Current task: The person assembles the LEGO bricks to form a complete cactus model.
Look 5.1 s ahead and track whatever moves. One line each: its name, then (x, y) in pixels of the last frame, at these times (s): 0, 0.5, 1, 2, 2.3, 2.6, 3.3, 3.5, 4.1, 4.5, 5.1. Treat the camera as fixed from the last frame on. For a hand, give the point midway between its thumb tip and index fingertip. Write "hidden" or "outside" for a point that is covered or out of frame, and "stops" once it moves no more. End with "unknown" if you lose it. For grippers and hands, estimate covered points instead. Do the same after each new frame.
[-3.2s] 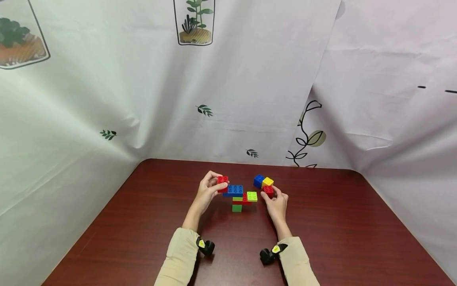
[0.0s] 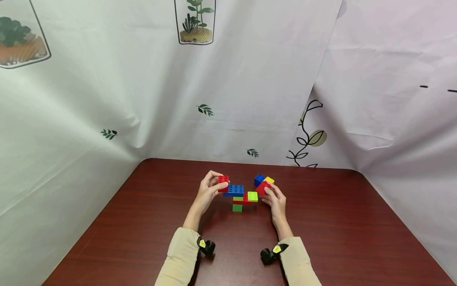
right hand: (264, 187) (268, 187) (270, 189) (265, 183) (263, 184) (260, 186) (256, 188) stops

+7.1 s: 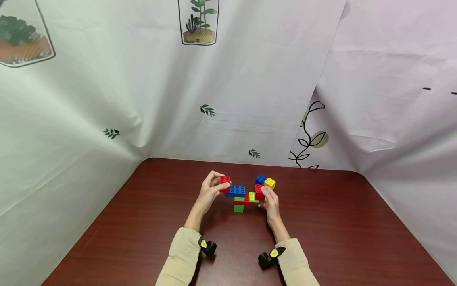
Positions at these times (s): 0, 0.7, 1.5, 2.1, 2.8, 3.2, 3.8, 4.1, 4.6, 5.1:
yellow square LEGO brick: (270, 184) (270, 184) (270, 184) (270, 184) (271, 184) (270, 185) (269, 184) (268, 181) (267, 177) (262, 174)
right hand: (260, 192) (262, 189) (272, 188) (270, 185) (269, 184) (269, 185) (269, 184) (270, 181) (269, 176) (265, 173)

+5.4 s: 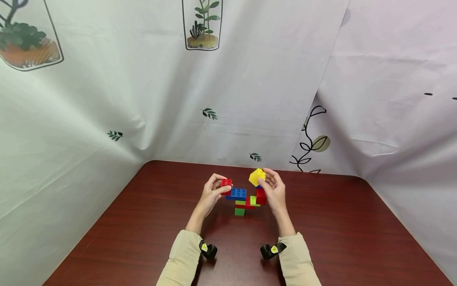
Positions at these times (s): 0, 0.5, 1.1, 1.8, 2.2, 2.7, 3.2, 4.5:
yellow square LEGO brick: (257, 177) (246, 183) (243, 186) stops
right hand: (259, 175) (244, 180) (240, 184) (239, 185) (238, 187) (239, 187) (239, 187) (247, 182)

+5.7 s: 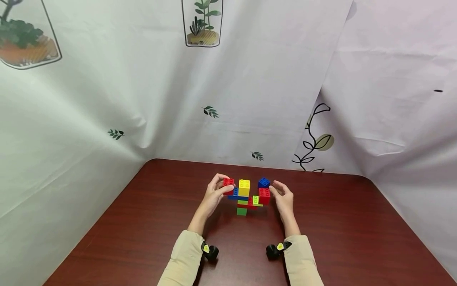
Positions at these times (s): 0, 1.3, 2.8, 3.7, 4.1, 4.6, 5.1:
blue square LEGO brick: (264, 183) (264, 183) (271, 178) (260, 173) (247, 175) stops
right hand: (271, 185) (263, 185) (273, 176) (261, 171) (245, 173) (242, 175) (240, 175)

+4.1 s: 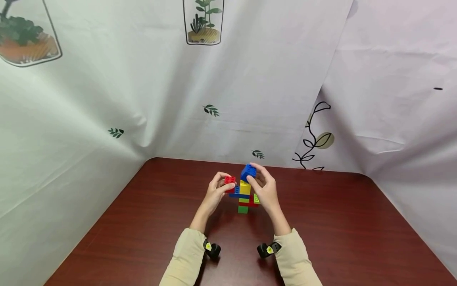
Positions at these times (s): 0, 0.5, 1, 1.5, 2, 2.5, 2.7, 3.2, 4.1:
left hand: (229, 182) (229, 182) (228, 182) (229, 182) (229, 182) (229, 182) (229, 183) (230, 180) (238, 189)

